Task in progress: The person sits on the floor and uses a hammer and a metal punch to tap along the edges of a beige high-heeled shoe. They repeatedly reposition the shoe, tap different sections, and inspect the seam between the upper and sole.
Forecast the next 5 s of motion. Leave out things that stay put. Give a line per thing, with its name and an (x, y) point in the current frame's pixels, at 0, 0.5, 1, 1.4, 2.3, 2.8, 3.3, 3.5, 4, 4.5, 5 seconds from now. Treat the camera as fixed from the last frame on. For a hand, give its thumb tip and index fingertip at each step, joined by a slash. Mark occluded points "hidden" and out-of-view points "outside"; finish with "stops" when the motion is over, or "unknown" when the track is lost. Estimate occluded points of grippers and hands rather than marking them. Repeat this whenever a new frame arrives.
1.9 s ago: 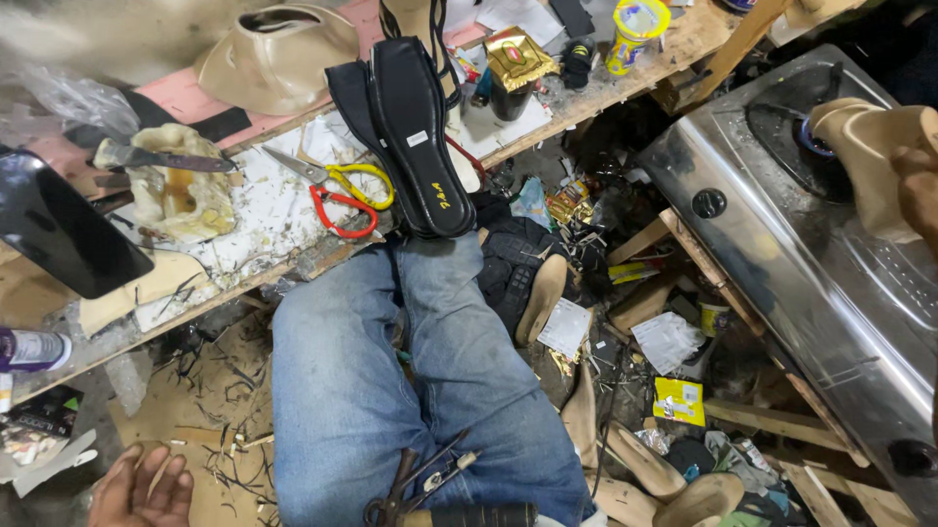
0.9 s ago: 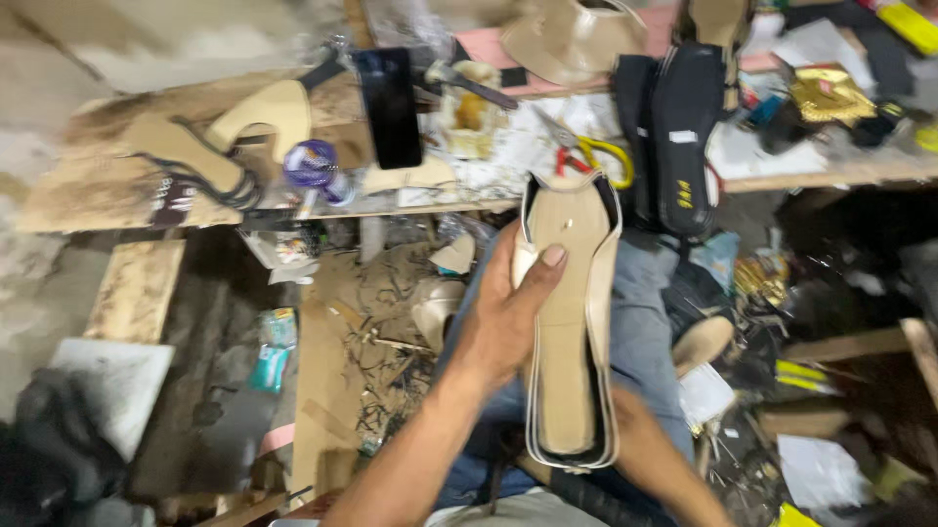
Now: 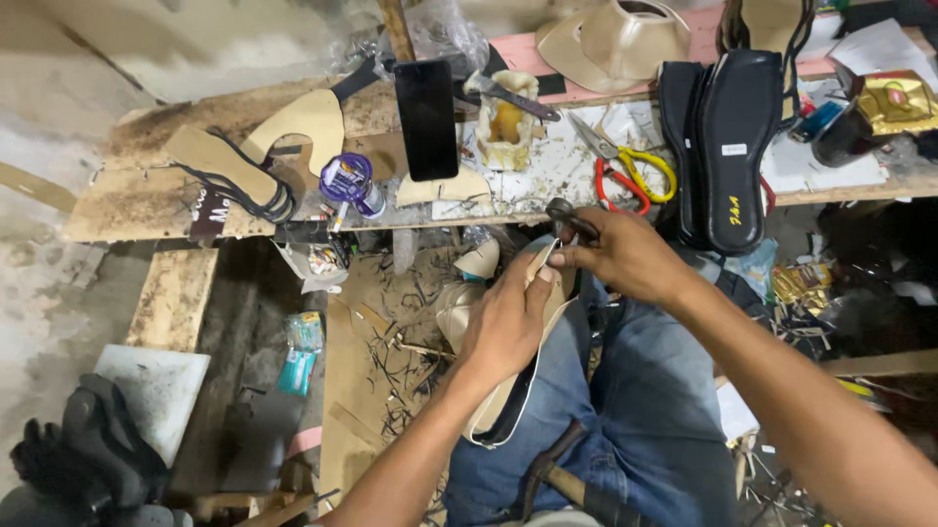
beige shoe on a last: (516, 359) (504, 334) (502, 347) (501, 353) (506, 370) (493, 351) (496, 347) (494, 348) (667, 271) (625, 363) (637, 372)
metal pincers: (572, 224) (557, 284) (542, 297) (543, 290) (557, 290) (538, 286) (549, 285) (543, 283) (702, 283) (666, 319) (681, 316)
left hand: (542, 271)/(537, 250) (500, 262)/(510, 256) (509, 280)/(517, 272) (515, 284)/(511, 273) (530, 291)/(524, 280) (519, 278)/(527, 285) (519, 274)/(529, 274) (523, 268)/(536, 279) (663, 285)/(662, 233) (637, 314)/(651, 277) (651, 307)/(656, 285)
right hand: (560, 257)/(572, 232) (571, 297)/(581, 280) (557, 314)/(569, 306) (571, 307)/(569, 287) (575, 314)/(586, 316) (570, 307)/(567, 295) (561, 300)/(565, 293) (565, 295)/(568, 285) (758, 339)/(735, 299) (701, 348)/(707, 330) (735, 342)/(728, 319)

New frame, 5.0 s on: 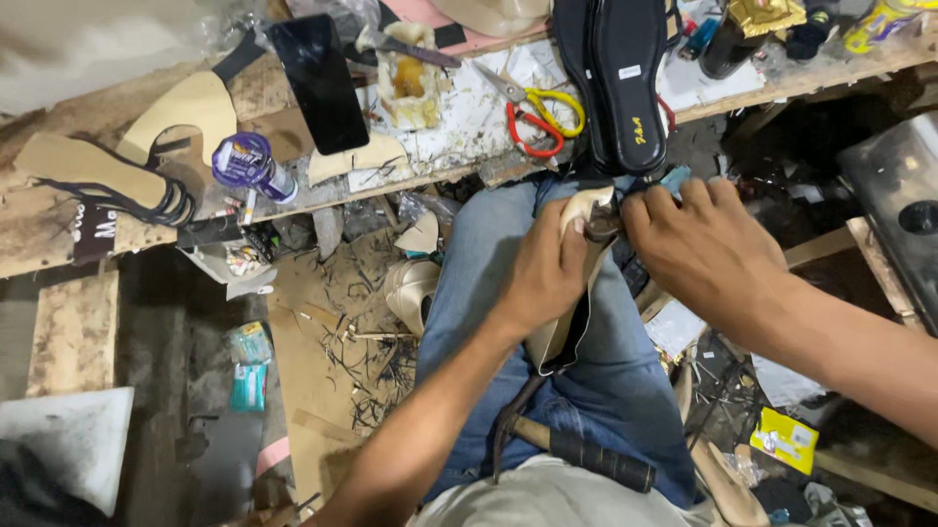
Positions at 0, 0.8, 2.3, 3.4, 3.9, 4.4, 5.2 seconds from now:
beige shoe on a last: (575, 290) (585, 296) (554, 276) (564, 281) (571, 287) (568, 302) (566, 287)
metal pincers: (605, 225) (614, 232) (520, 451) stops
hammer with black-wrapped handle: (567, 445) (567, 445) (567, 445) (572, 381) (646, 300) (639, 283) (603, 410)
left hand: (577, 222)/(578, 202) (585, 233)/(587, 215) (547, 201)/(555, 194) (559, 193)/(586, 211) (559, 198)/(583, 204) (554, 215)/(587, 225) (510, 211)/(572, 213)
right hand: (657, 240)/(648, 220) (635, 272)/(645, 263) (544, 437)/(542, 405) (574, 415)/(582, 377) (613, 288)/(612, 282) (632, 293)/(625, 320) (600, 379)/(606, 356)

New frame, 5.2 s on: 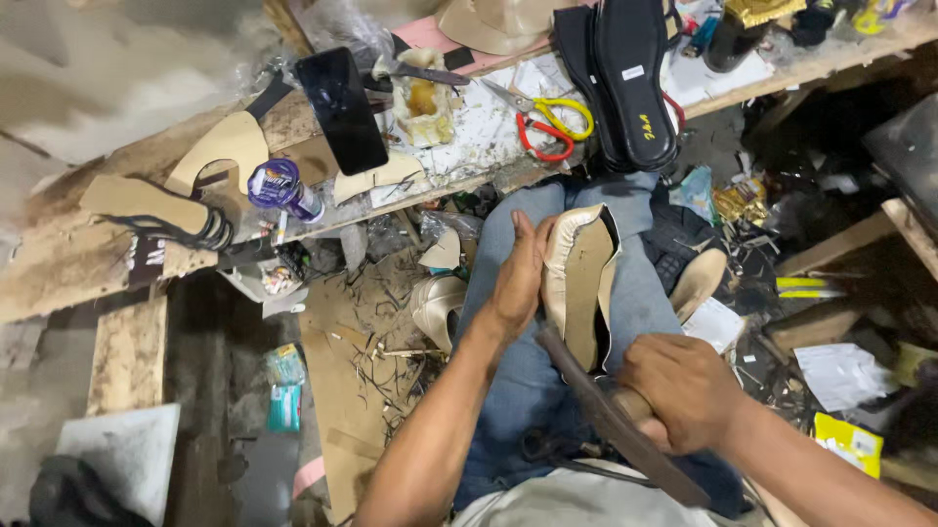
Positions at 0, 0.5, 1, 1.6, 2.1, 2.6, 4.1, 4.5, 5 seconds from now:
beige shoe on a last: (580, 285) (501, 231) (465, 254) (516, 292) (527, 313) (538, 338) outside outside outside
hammer with black-wrapped handle: (627, 410) (642, 346) (574, 258) (564, 427) (568, 389) stops
left hand: (518, 213)/(582, 213) (466, 221)/(464, 170) (399, 240)/(443, 172) (551, 306)/(516, 254) (614, 366)/(595, 314) (409, 241)/(451, 207) (514, 218)/(550, 222) (521, 225)/(550, 222) (607, 215)/(597, 183)
right hand: (622, 378)/(627, 354) (628, 358)/(611, 353) (590, 298)/(574, 318) (574, 420)/(578, 396) (632, 359)/(633, 358) (617, 347)/(607, 300) outside outside outside

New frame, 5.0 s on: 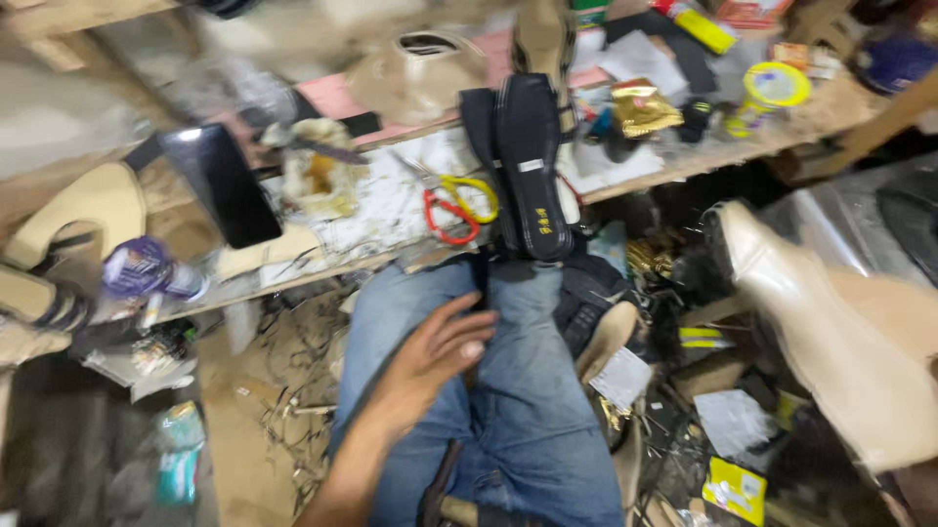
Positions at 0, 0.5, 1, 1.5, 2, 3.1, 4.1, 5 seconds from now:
beige shoe on a last: (835, 344) (281, 361) (275, 368) (254, 401) (289, 399) (303, 426) (303, 398) (274, 421)
metal pincers: hidden hidden hidden hidden hidden (356, 410) (370, 382) (302, 386)
hammer with black-wrapped handle: (466, 508) (466, 508) outside outside outside stops
left hand: (477, 346)/(476, 298) (247, 349)/(276, 274) (177, 323)/(244, 302) (147, 372)/(236, 318) (203, 363)/(267, 318) (268, 437)/(303, 374) (302, 402)/(293, 353) (242, 394)/(275, 348)
right hand: (933, 324)/outside (472, 472)/(482, 457) outside/(457, 494) outside outside (395, 456)/(394, 415) (394, 427)/(395, 373) (346, 409)/(328, 381)

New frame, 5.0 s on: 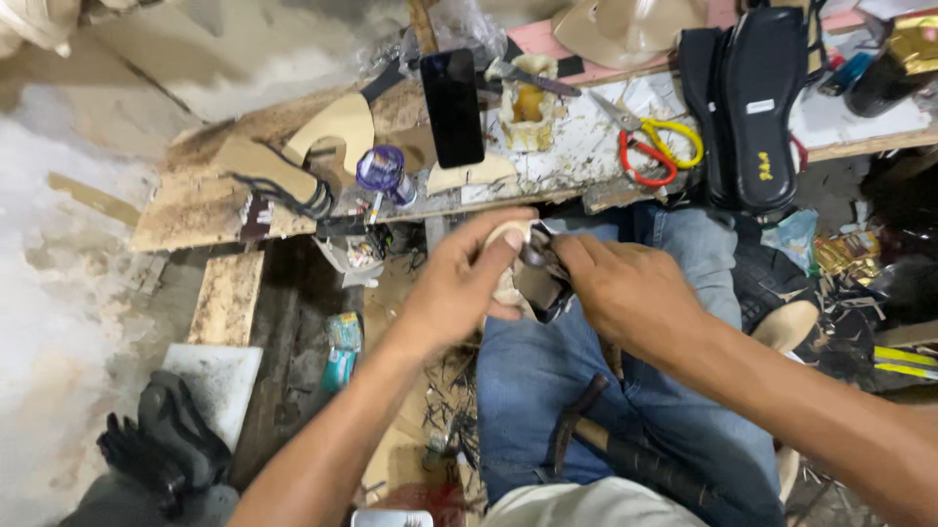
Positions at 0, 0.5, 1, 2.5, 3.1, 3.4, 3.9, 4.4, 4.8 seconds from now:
beige shoe on a last: (528, 271) (562, 274) (556, 283) (561, 318) (542, 300) (548, 290) (553, 302) (559, 292) (560, 298)
metal pincers: (544, 253) (576, 267) (574, 286) (557, 371) (549, 353) (541, 357) (548, 374) (541, 366) (553, 362)
left hand: (515, 237)/(533, 213) (545, 251)/(561, 217) (546, 275)/(551, 240) (541, 362)/(559, 320) (509, 364)/(507, 328) (501, 354)/(504, 315) (512, 377)/(504, 335) (513, 357)/(509, 324) (524, 367)/(509, 332)
right hand: (578, 282)/(569, 252) (587, 290)/(601, 279) (613, 324)/(604, 304) (566, 406)/(549, 397) (568, 415)/(553, 353) (538, 381)/(546, 364) (553, 411)/(552, 395) (569, 397)/(554, 373) (541, 382)/(556, 400)

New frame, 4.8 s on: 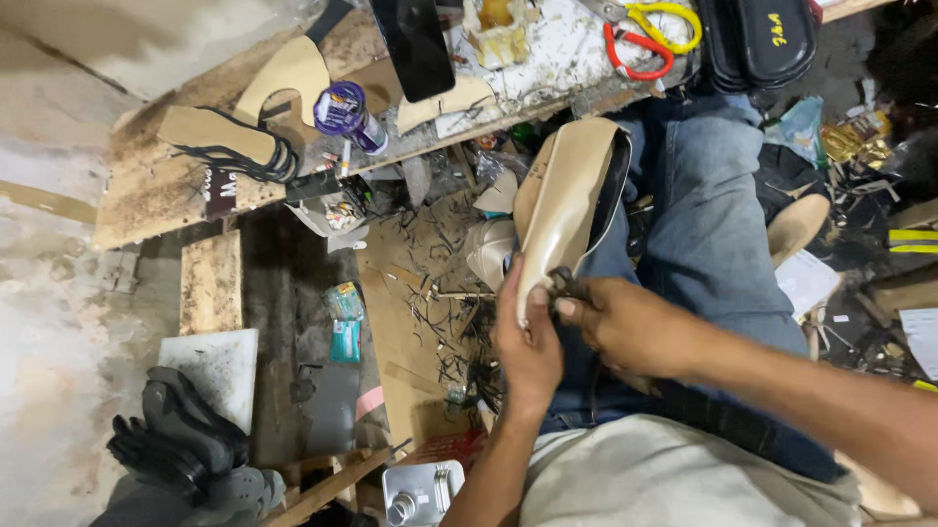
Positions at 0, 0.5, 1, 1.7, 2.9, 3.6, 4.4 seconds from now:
beige shoe on a last: (567, 209) (569, 205) (563, 181) (698, 161) (687, 207) (680, 221) (682, 212)
metal pincers: (566, 287) (551, 287) (647, 1) outside stops
hammer with black-wrapped handle: (667, 398) (667, 398) (667, 398) (676, 342) (812, 145) (777, 141) outside
left hand: (537, 291)/(516, 256) (530, 270)/(512, 232) (539, 248)/(507, 193) (732, 117)/(704, 62) (663, 93)/(658, 126) (649, 131)/(655, 144) (628, 144)/(664, 148)
right hand: (558, 303)/(576, 322) (562, 313)/(559, 310) (622, 12)/outside (690, 344)/(690, 339) (787, 165)/(754, 203) (754, 164)/(720, 220) outside/(869, 161)

